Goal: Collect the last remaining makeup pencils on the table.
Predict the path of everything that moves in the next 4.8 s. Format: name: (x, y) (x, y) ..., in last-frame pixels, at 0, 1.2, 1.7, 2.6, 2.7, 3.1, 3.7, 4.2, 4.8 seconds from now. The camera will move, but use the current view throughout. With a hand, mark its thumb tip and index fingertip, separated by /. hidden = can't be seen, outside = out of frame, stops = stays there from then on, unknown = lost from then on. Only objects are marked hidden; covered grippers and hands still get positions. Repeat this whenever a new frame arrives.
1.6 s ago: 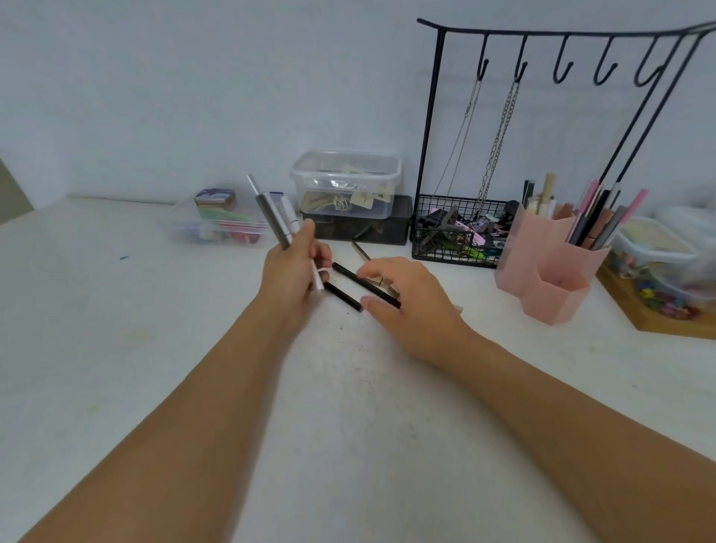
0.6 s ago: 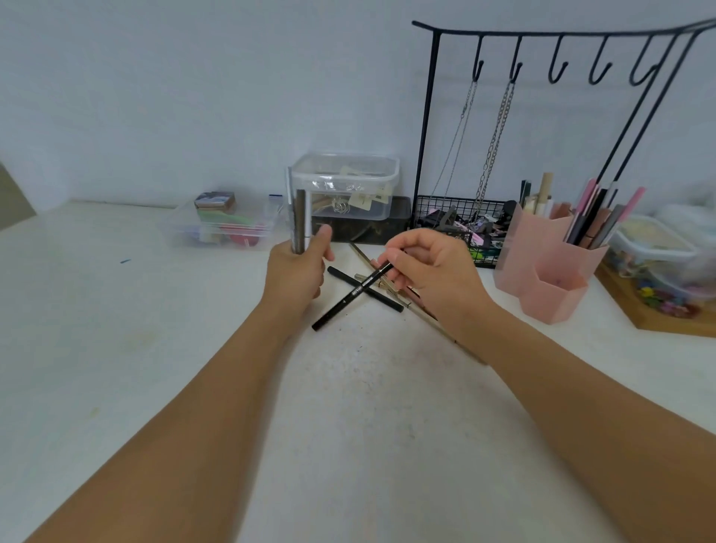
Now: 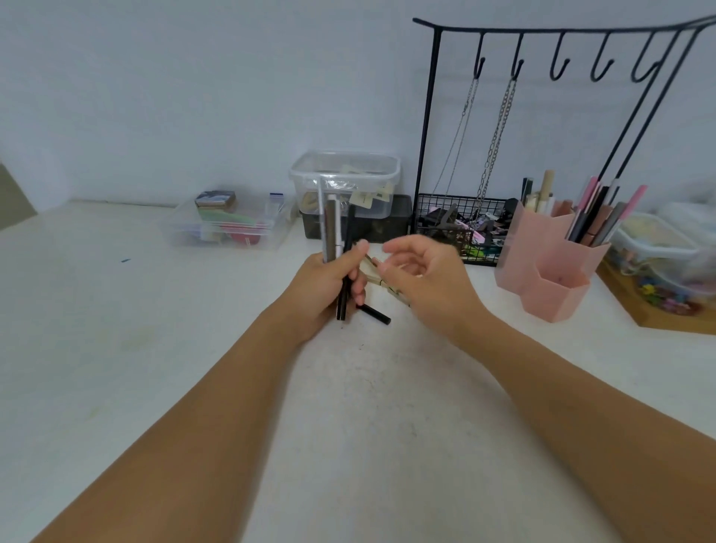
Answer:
bunch of makeup pencils: (335, 252) (333, 245) (345, 247) (333, 250) (349, 250) (309, 240) (304, 240) (337, 243) (334, 242)
black makeup pencil: (346, 265) (345, 245) hidden hidden hidden hidden hidden hidden hidden
black makeup pencil: (365, 308) (374, 242) (361, 244) hidden hidden hidden hidden hidden hidden
gold makeup pencil: hidden hidden hidden (400, 283) (400, 283) (392, 279) (393, 223) (354, 248) (339, 225)
left hand: (369, 242)/(352, 274) (366, 229)/(366, 256) (382, 253)/(383, 261) (370, 247)/(358, 277) (377, 254)/(368, 285) (337, 222)/(336, 262) (344, 219)/(344, 250) (375, 238)/(373, 261) (364, 237)/(358, 263)
right hand: (381, 266)/(384, 251) (371, 275)/(373, 276) (365, 307)/(373, 286) (417, 265)/(422, 263) (418, 273)/(425, 272) (384, 289)/(399, 283) (404, 239)/(412, 239) (358, 301)/(368, 291) (424, 282)/(440, 285)

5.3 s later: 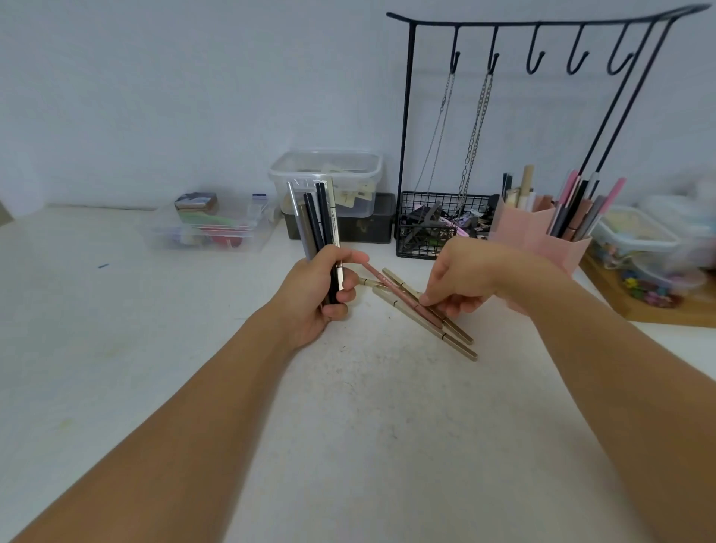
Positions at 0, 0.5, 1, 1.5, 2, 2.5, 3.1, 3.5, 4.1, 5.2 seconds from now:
bunch of makeup pencils: (323, 244) (326, 246) (346, 247) (346, 249) (329, 244) (328, 241) (339, 240) (341, 247) (315, 241) (329, 236)
gold makeup pencil: (427, 306) (379, 235) (361, 250) (363, 239) (341, 234) hidden hidden hidden hidden hidden
rose-pink makeup pencil: (404, 297) (404, 297) (404, 297) (404, 297) (402, 301) (380, 233) (356, 243) (353, 231) (323, 221) hidden
beige makeup pencil: (395, 290) (395, 290) (395, 290) (395, 290) (395, 290) (395, 290) (395, 290) (396, 290) (396, 290) (350, 233)
left hand: (350, 257)/(366, 262) (357, 241)/(373, 259) (390, 269)/(385, 277) (375, 266)/(384, 276) (359, 257)/(360, 271) (363, 239)/(353, 272) (373, 237)/(373, 274) (370, 234)/(381, 264) (346, 238)/(340, 266) (364, 229)/(368, 269)
right hand: (420, 304)/(432, 307) (382, 238)/(380, 245) (365, 243)/(369, 259) (364, 250)/(366, 255) (394, 303)/(413, 304) (382, 247)/(384, 257) (365, 257)/(365, 267) (360, 254)/(359, 262) (407, 294)/(411, 288) (355, 264)/(353, 268)

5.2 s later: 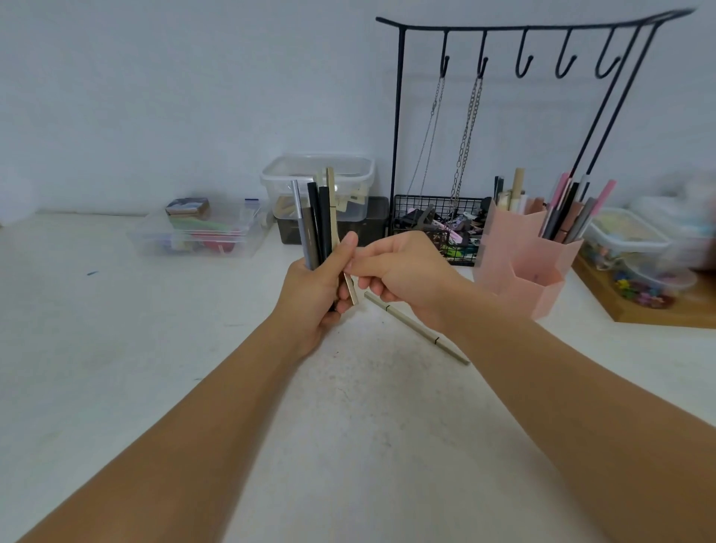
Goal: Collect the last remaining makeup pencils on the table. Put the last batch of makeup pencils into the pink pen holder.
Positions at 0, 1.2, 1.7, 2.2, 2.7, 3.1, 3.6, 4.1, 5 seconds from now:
bunch of makeup pencils: (321, 241) (320, 243) (323, 245) (351, 252) (371, 257) (375, 263) (390, 262) (503, 241) (537, 225)
beige makeup pencil: (416, 327) (416, 330) (382, 292) (364, 247) hidden hidden hidden hidden hidden
pink pen holder: (524, 261) (524, 261) (524, 261) (524, 261) (524, 261) (524, 261) (524, 261) (495, 276) (462, 293)
left hand: (356, 234)/(360, 274) (357, 252)/(343, 275) (360, 241)/(347, 272) (405, 275)/(376, 280) (401, 282)/(375, 298) (395, 300)/(397, 303) (409, 314)/(396, 314) (428, 319)/(418, 301) (450, 342)/(417, 240)
right hand: (347, 268)/(345, 273) (393, 322)/(418, 329) (380, 289)/(386, 301) (364, 238)/(367, 245) (379, 159)/(360, 149) (334, 237)/(353, 197) (344, 242)/(365, 258) (474, 252)/(489, 250) (512, 153)/(520, 182)

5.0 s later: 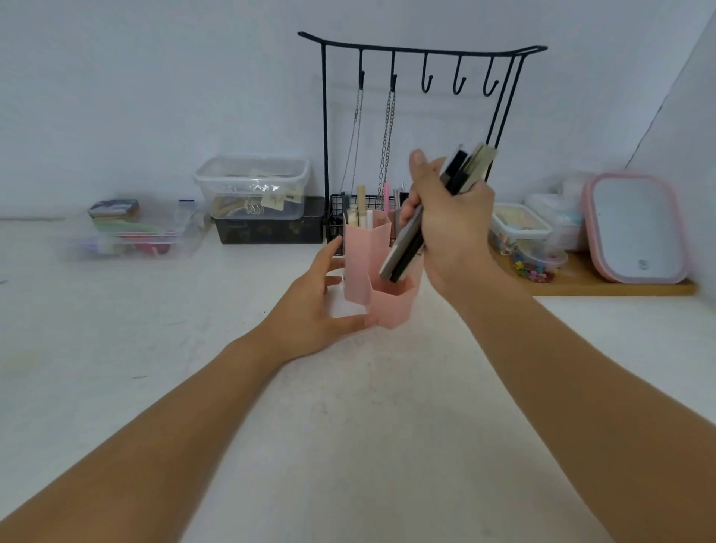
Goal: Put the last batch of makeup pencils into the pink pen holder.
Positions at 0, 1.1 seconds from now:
bunch of makeup pencils: (436, 215) (416, 255)
left hand: (378, 321)/(347, 234) (359, 305)/(350, 243)
right hand: (414, 157)/(422, 180) (373, 265)/(465, 207)

